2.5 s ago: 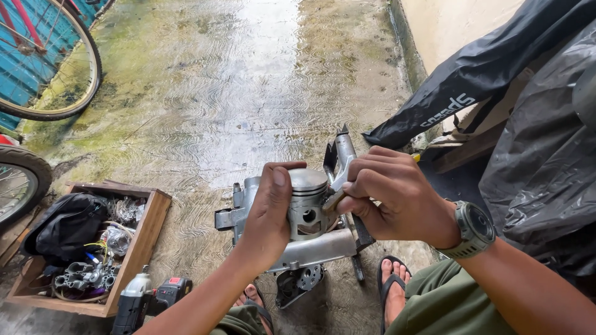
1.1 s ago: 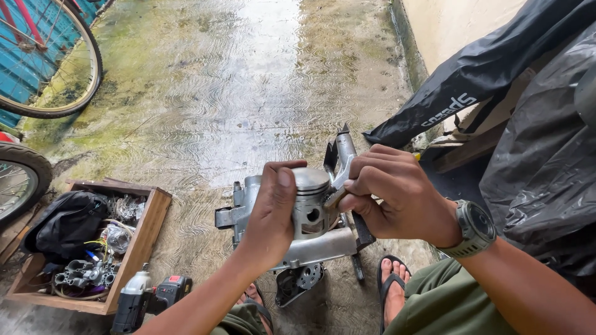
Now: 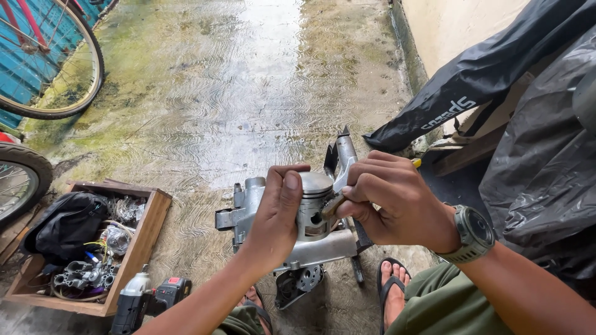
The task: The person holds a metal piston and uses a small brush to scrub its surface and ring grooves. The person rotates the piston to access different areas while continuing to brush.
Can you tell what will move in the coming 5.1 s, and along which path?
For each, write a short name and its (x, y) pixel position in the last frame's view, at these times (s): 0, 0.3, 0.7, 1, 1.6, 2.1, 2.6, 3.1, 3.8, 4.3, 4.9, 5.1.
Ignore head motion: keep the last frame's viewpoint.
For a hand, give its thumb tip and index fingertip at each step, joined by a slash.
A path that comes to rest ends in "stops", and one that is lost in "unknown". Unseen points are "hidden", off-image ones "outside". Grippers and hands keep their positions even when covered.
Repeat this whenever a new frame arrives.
silver metal piston: (314, 204) (313, 203) (311, 202) (315, 204) (314, 202) (309, 202) (313, 202) (311, 201) (304, 200) (306, 192) stops
small yellow-handled brush: (366, 188) (366, 188) (366, 185) (365, 189) (368, 188) (365, 185) (366, 188) (366, 184) (376, 171) (361, 168) (362, 175) (366, 163)
left hand: (293, 178)/(310, 175) (293, 178)/(309, 173) (289, 175)/(308, 171) (298, 180)/(310, 173) (295, 180)/(309, 172) (283, 175)/(308, 170) (300, 182)/(308, 170) (289, 176)/(309, 169) (273, 172)/(303, 163) (280, 170)/(298, 158) stops
right hand: (340, 205)/(361, 202) (342, 204)/(363, 200) (342, 201)/(366, 199) (342, 204)/(362, 202) (343, 200)/(363, 200) (342, 199)/(364, 197) (342, 203)/(361, 200) (344, 200)/(366, 198) (348, 191)/(372, 188) (338, 189)/(348, 186) (339, 187)/(351, 191) (343, 177)/(358, 181)

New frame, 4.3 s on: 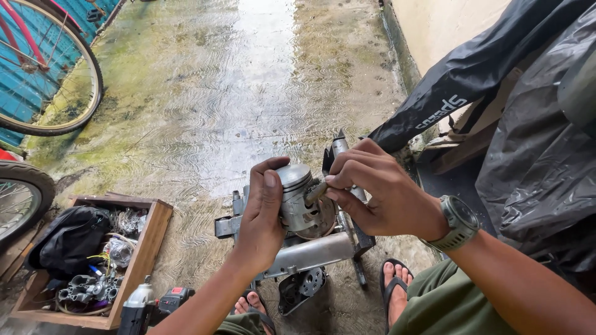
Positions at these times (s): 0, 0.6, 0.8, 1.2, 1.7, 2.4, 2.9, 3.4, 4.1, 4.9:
small yellow-handled brush: (350, 171) (352, 178) (355, 166) (353, 173) (358, 162) (355, 168) (355, 160) (355, 163) (356, 163) (356, 173)
left hand: (272, 176)/(290, 163) (276, 178)/(292, 166) (272, 177)/(288, 167) (283, 189)/(293, 168) (319, 213)/(294, 167) (324, 214)/(297, 169) (323, 210)/(294, 168) (323, 213)/(295, 169) (324, 211)/(296, 170) (328, 212)/(298, 171)
right hand: (328, 193)/(338, 189) (330, 191)/(341, 194) (334, 181)/(348, 184) (330, 189)/(344, 192) (339, 180)/(347, 177) (337, 185)/(338, 188) (340, 175)/(339, 174) (341, 174)/(340, 180) (359, 167)/(347, 180) (337, 185)/(341, 191)

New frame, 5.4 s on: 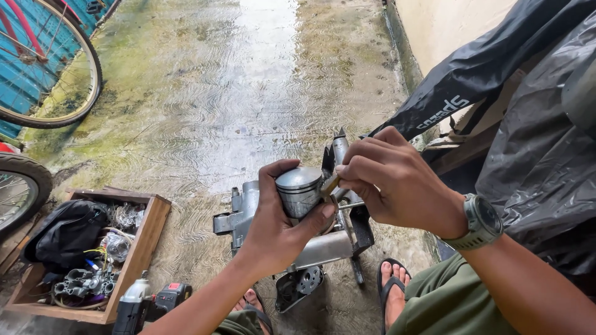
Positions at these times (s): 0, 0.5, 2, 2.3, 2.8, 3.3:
silver metal piston: (300, 193) (302, 197) (299, 210) stops
small yellow-handled brush: (359, 165) (356, 173) (350, 190) (352, 188) stops
left hand: (330, 211)/(301, 169) (332, 216)/(303, 174) (321, 229)/(300, 185) stops
right hand: (345, 174)/(346, 181) (341, 186)/(345, 194) (339, 203)/(350, 200) (340, 197)/(359, 206) (341, 193)/(354, 197) (339, 195)/(352, 198)

